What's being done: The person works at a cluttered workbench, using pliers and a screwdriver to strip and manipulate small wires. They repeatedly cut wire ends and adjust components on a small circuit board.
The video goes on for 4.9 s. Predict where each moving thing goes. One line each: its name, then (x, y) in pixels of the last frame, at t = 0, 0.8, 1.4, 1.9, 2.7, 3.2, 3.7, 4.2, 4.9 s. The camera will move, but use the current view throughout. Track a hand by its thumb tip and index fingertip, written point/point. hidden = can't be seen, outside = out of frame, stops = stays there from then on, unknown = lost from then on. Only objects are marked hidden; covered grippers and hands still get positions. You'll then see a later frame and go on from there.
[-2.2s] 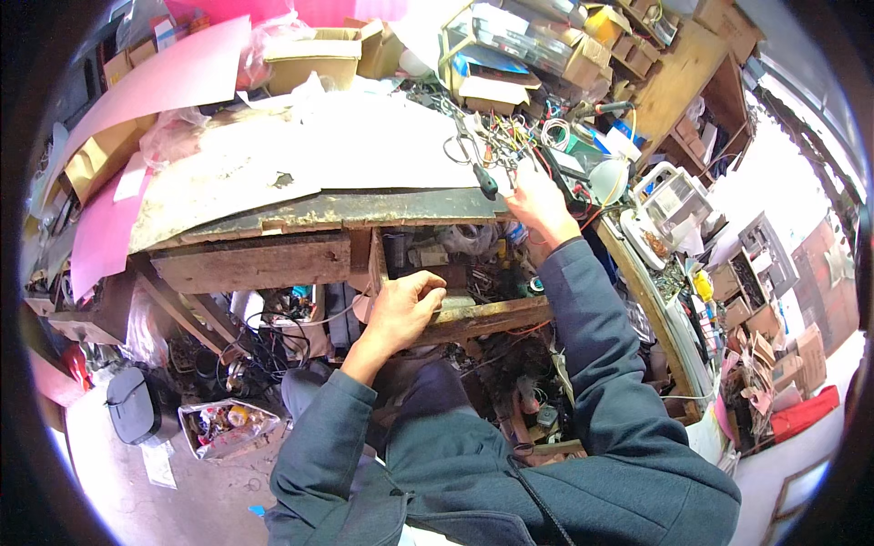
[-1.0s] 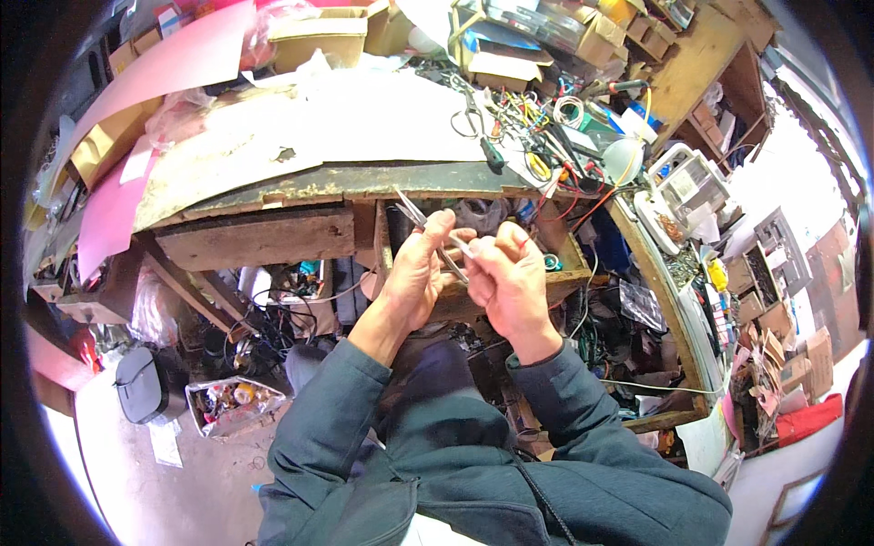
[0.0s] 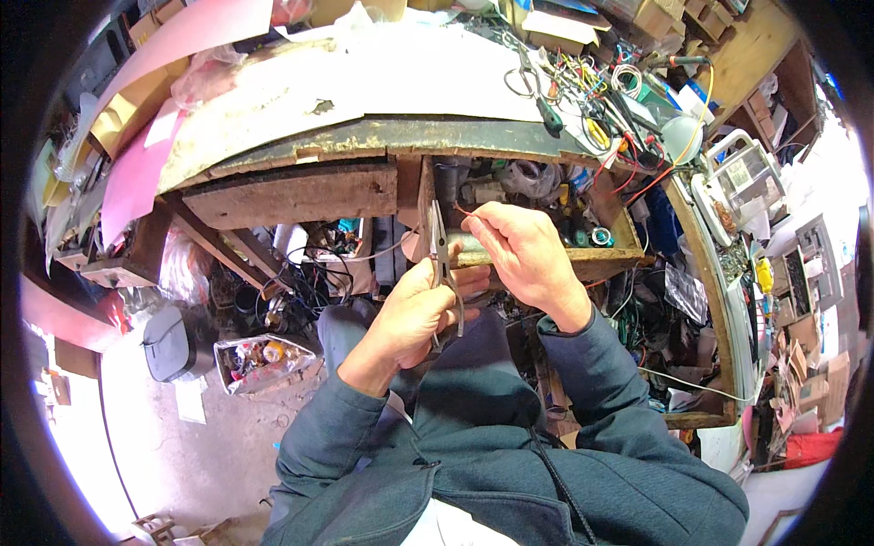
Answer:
metal needle-nose pliers: (441, 265) (442, 268) (434, 266) (443, 282) (286, 284) (294, 299) (285, 322) (339, 308) (403, 259)
short thin copper wire: (464, 212) (456, 233) (447, 235) (452, 238) (418, 240) (397, 241) (366, 257) (337, 272) (455, 211)
left hand: (462, 285)/(472, 247) (452, 293)/(464, 261) (445, 285)/(454, 276) (459, 302)/(463, 332) (293, 286)/(325, 310) (305, 301)/(331, 330) (300, 342)/(323, 370) (360, 319)/(360, 333) (393, 285)/(394, 260)
right hand: (474, 225)/(482, 228) (463, 242)/(477, 248) (453, 244)/(464, 243) (456, 247)/(455, 272) (496, 237)/(496, 276) (435, 235)/(409, 241) (295, 284)/(268, 242) (361, 290)/(357, 272) (476, 211)/(479, 206)

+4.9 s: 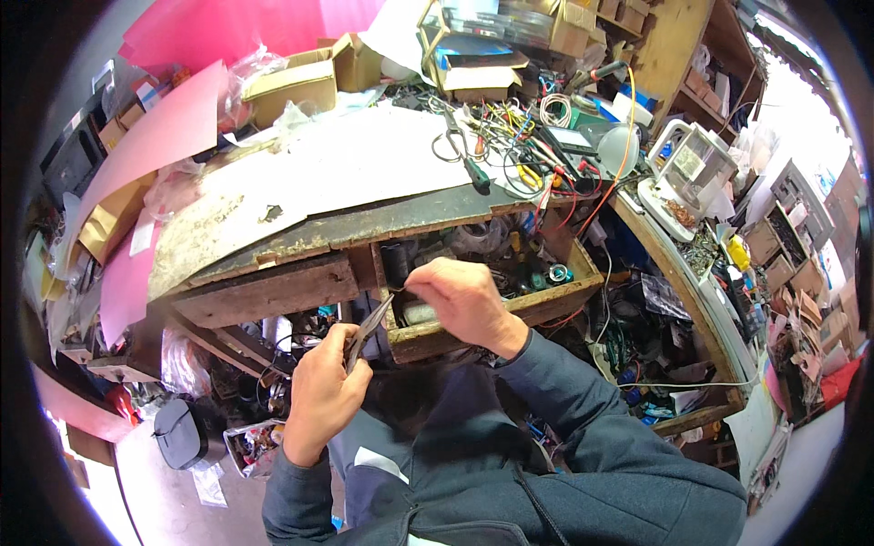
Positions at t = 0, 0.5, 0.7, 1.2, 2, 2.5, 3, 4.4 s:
metal needle-nose pliers: (359, 341) (409, 217) (428, 188) (412, 185) stops
short thin copper wire: (397, 291) (469, 271) (471, 272) (471, 278) (471, 289) (472, 294) (476, 295) (462, 287)
left hand: (358, 365)/(355, 343) (394, 234)/(396, 209) (411, 196)/(415, 187) (478, 275)/(484, 259) (462, 298)/(462, 291) (466, 298)/(464, 292) (472, 299)/(466, 297) (453, 291)/(453, 284)
right hand: (416, 287)/(417, 282) (482, 274)/(483, 272) (486, 276)/(485, 275) (489, 278)/(488, 275) (481, 292)/(476, 274) (481, 292)/(482, 289) (485, 300)/(483, 287) (471, 283)/(472, 286)

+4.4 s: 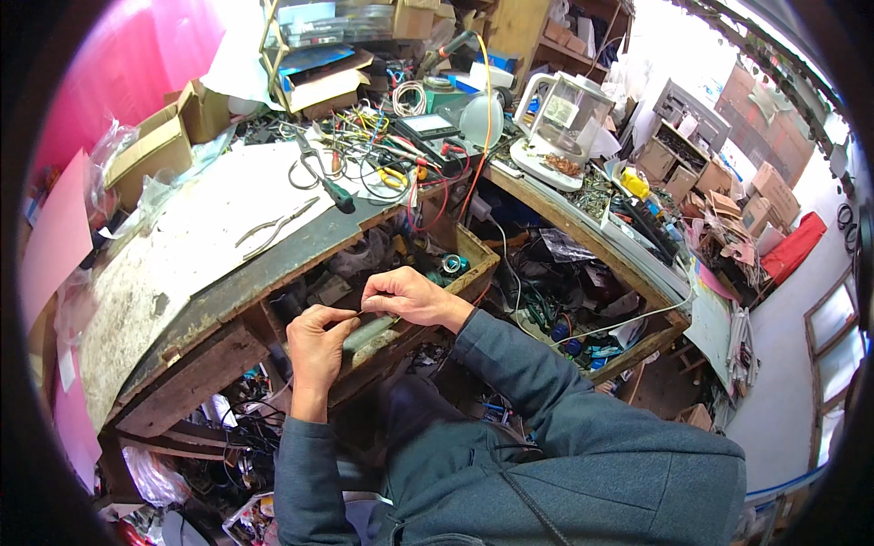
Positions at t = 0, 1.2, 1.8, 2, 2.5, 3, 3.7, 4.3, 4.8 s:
short thin copper wire: (359, 313) (359, 308) (366, 308) (410, 265) (565, 152) hidden hidden hidden hidden
left hand: (352, 320)/(349, 313) (352, 320)/(348, 311) (364, 322)/(353, 291) (368, 324)/(354, 290) (375, 327)/(367, 314) (373, 326)/(365, 327) (368, 326)/(361, 335) (377, 328)/(365, 340) (389, 337)/(377, 350)
right hand: (366, 306)/(369, 308) (372, 304)/(371, 306) (380, 305)/(379, 305) (424, 260)/(423, 260) (571, 149)/(569, 146) (563, 147)/(561, 145) (417, 283)/(414, 278) (412, 283)/(415, 282) (415, 291)/(418, 292)

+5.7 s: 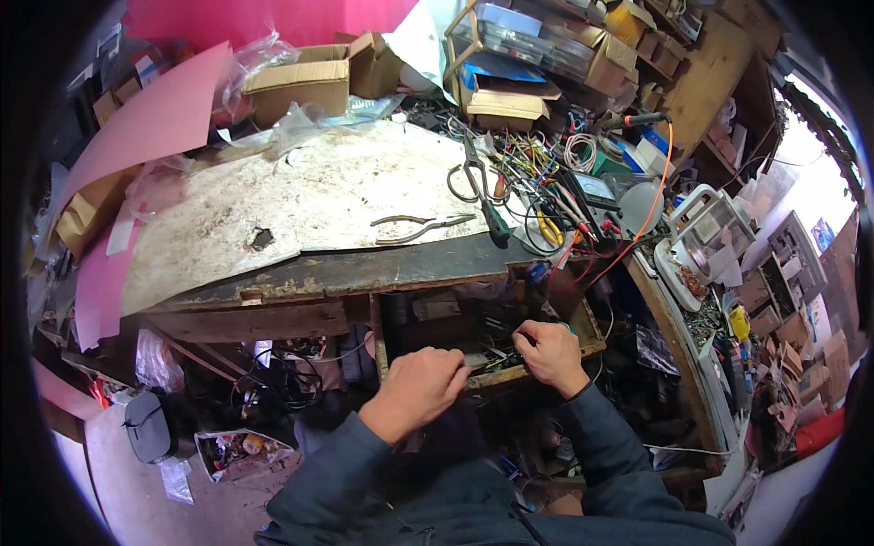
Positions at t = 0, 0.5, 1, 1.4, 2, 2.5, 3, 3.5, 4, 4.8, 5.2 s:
left hand: (465, 371)/(453, 368) (442, 344)/(425, 346) (443, 343)/(424, 348) (440, 342)/(420, 351) (439, 346)/(418, 355) (440, 345)/(421, 352) (441, 344)/(422, 351) (442, 344)/(423, 351) (445, 341)/(428, 342) (444, 345)/(423, 354) (444, 343)/(419, 355)

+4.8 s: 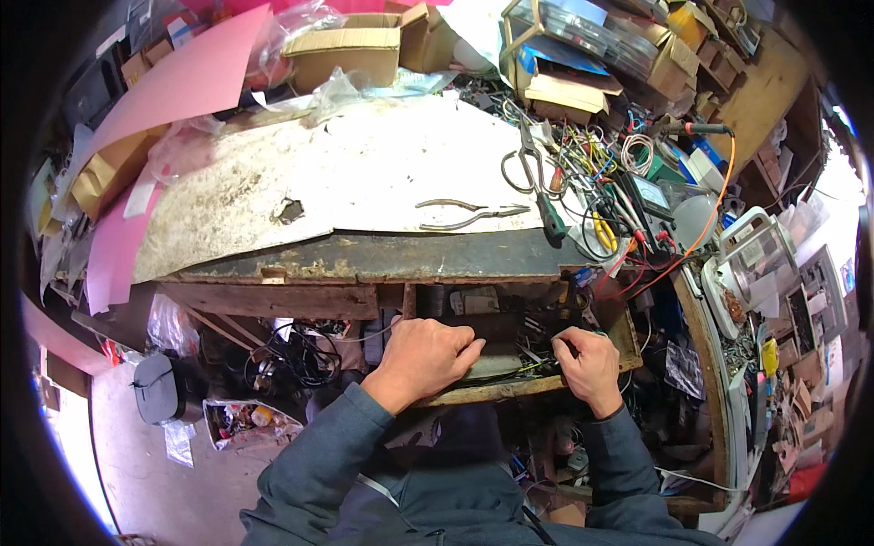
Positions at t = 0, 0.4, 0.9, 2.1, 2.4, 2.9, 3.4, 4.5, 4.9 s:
left hand: (479, 344)/(454, 351) (479, 343)/(450, 352) (478, 341)/(451, 349) (479, 343)/(453, 347) (477, 320)/(464, 308) (458, 316)/(462, 297) (456, 326)/(460, 295) (442, 312)/(459, 283) (443, 314)/(459, 285)
right hand: (559, 341)/(561, 341) (558, 340)/(561, 340) (558, 341)/(562, 339) (559, 340)/(561, 339) (557, 347)/(560, 342) (517, 107)/(512, 106) (479, 79)/(477, 78) (470, 69)/(468, 68) (451, 76)/(420, 69)

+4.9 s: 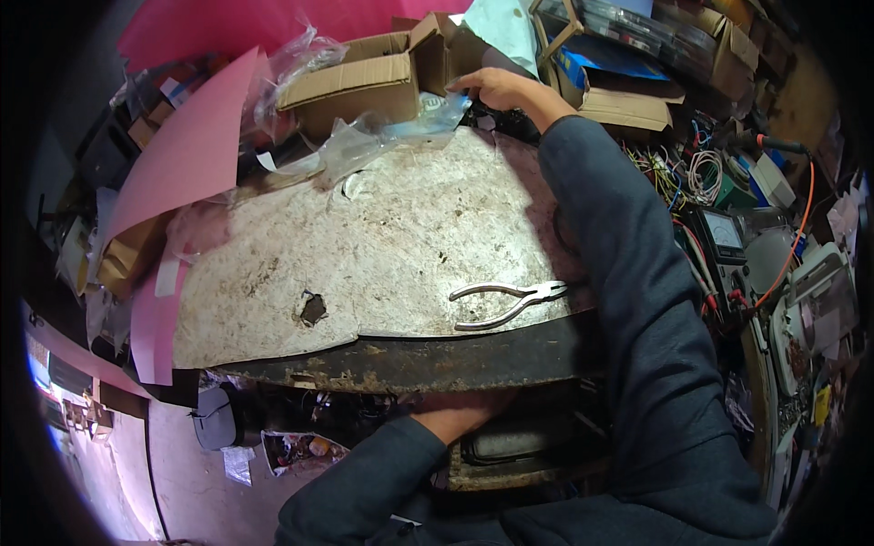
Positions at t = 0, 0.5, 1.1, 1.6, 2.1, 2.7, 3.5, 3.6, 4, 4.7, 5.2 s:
right hand: (490, 93)/(453, 87) (493, 103)/(493, 94) (513, 92)/(516, 93) (509, 89)/(514, 93) (510, 88)/(513, 94) (528, 106)/(526, 99) (551, 109)/(550, 99) (552, 111)/(550, 100) (540, 109)/(521, 102) (557, 106)/(534, 103) (569, 110)/(540, 108)

